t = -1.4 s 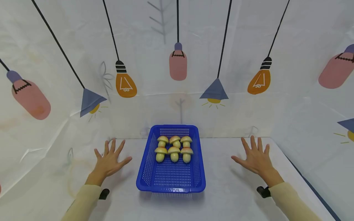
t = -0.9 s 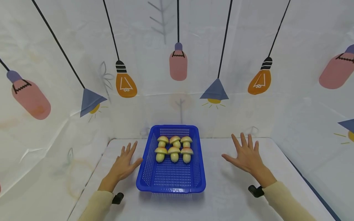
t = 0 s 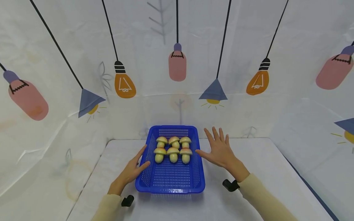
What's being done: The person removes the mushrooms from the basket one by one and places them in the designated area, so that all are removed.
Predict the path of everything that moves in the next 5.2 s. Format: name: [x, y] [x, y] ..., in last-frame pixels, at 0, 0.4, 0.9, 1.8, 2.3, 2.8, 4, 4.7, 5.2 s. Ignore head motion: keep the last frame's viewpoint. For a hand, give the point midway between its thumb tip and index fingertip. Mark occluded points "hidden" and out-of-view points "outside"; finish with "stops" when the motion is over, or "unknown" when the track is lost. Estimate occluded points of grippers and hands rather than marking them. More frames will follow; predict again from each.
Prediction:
right hand: [202, 142] [191, 139] [181, 137] [167, 142] [163, 145] [159, 147] [159, 152] [157, 159] [157, 161]

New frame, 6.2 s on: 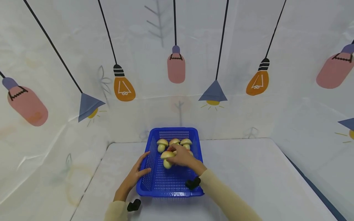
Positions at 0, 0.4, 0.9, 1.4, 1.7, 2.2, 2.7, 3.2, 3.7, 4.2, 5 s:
toy mushroom: [168, 159] [175, 155] [186, 152] [198, 150] [205, 151] [211, 158] [214, 164] [213, 161] [213, 157] stops
right hand: [167, 157] [175, 152] [187, 151] [200, 147] [208, 149] [214, 157] [217, 162] [216, 159] [216, 154] stops

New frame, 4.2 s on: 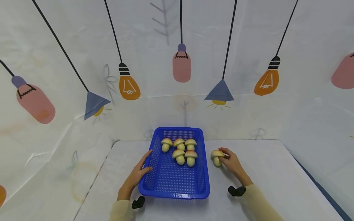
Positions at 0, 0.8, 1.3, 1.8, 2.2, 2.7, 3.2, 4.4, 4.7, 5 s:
toy mushroom: [179, 157] [179, 157] [179, 157] [179, 157] [179, 157] [179, 157] [178, 157] [175, 165] stops
right hand: [221, 155] [221, 154] [223, 144] [209, 135] [193, 134] [179, 142] [174, 152] [172, 168] stops

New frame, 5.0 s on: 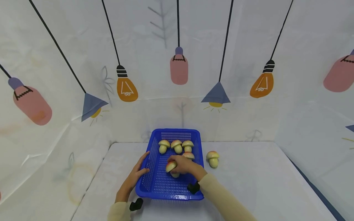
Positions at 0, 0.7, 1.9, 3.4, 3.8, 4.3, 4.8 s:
toy mushroom: [173, 168] [173, 167] [188, 160] [226, 151] [230, 154] [228, 156] [228, 159]
right hand: [169, 170] [170, 167] [188, 158] [230, 150] [233, 152] [231, 155] [231, 157]

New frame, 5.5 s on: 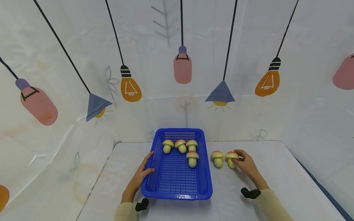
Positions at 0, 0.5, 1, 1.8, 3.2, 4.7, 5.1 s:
toy mushroom: [192, 158] [192, 158] [192, 158] [192, 158] [192, 158] [186, 162] [182, 166]
right hand: [235, 157] [235, 157] [235, 157] [233, 149] [216, 146] [182, 156] [181, 164]

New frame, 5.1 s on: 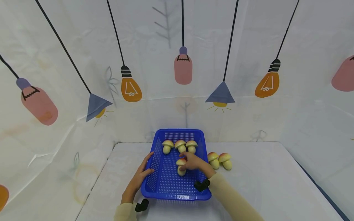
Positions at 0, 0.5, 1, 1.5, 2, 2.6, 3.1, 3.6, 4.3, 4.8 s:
toy mushroom: [181, 166] [181, 166] [186, 154] [197, 143] [209, 146] [212, 150] [214, 153] [217, 154] [216, 154] [229, 150]
right hand: [181, 165] [180, 165] [184, 152] [198, 141] [211, 143] [216, 147] [217, 149] [218, 151] [218, 152] [232, 148]

